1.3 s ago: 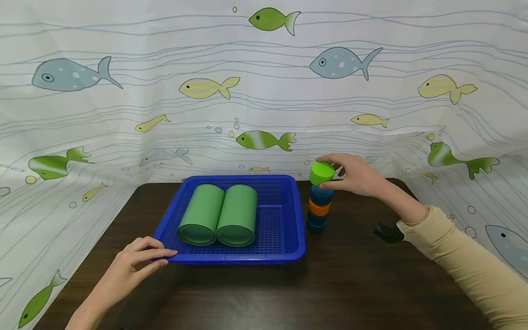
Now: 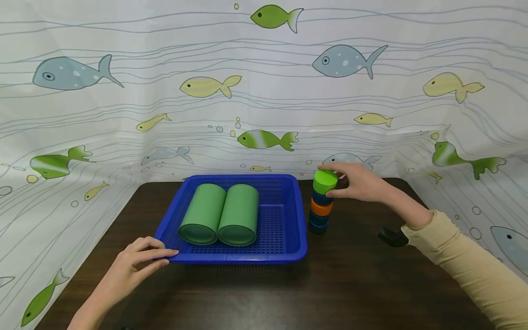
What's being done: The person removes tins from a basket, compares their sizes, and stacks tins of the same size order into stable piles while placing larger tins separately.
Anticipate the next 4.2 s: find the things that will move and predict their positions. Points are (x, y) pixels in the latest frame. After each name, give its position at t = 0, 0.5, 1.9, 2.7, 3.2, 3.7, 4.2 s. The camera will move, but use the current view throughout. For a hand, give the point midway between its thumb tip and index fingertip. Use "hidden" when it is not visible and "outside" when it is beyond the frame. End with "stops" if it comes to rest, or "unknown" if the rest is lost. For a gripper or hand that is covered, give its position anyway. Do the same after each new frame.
right hand: (321, 182) (321, 182) (321, 183) (283, 178) (242, 198) (230, 220) (231, 230)

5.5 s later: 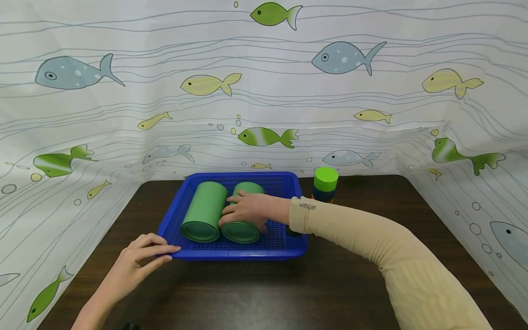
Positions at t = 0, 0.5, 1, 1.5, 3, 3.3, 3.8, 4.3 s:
large green tin can: (243, 214) (244, 213) (239, 210) (234, 204) (279, 124) (317, 105) (365, 119) (373, 156)
right hand: (236, 232) (235, 232) (227, 217) (226, 205) (279, 113) (320, 94) (373, 107) (381, 143)

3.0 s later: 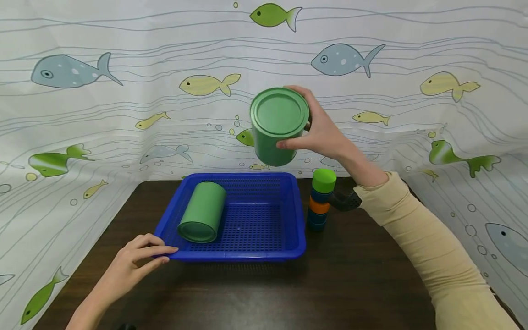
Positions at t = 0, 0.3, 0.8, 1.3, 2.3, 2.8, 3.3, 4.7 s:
large green tin can: (278, 126) (318, 107) (363, 122) (371, 157) (362, 197) (360, 202) stops
right hand: (278, 114) (319, 96) (372, 110) (379, 145) (370, 186) (367, 191) stops

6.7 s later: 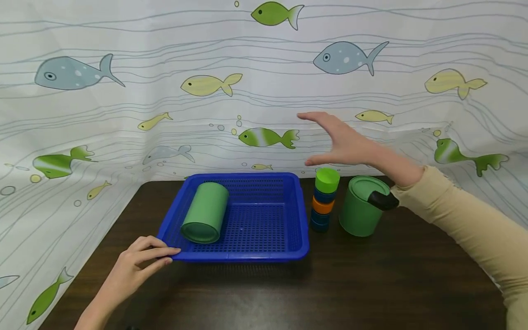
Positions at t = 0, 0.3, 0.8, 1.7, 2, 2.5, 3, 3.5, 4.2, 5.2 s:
large green tin can: (205, 213) (205, 213) (205, 213) (205, 212) (205, 212) (207, 212) (208, 213) (207, 213) (193, 204) (261, 126)
right hand: (298, 140) (247, 158) (208, 193) unknown

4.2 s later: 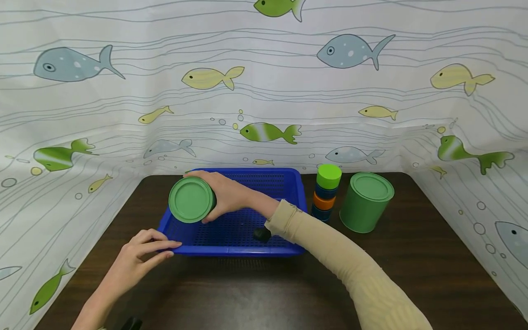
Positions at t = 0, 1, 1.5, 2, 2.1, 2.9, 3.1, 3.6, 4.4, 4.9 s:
large green tin can: (194, 199) (263, 120) (352, 101) (404, 116) (411, 121) (422, 170) (419, 179) (412, 193) (407, 200) (407, 200)
right hand: (186, 199) (262, 112) (353, 91) (412, 106) (420, 111) (432, 158) (424, 166) (416, 179) (413, 187) (413, 187)

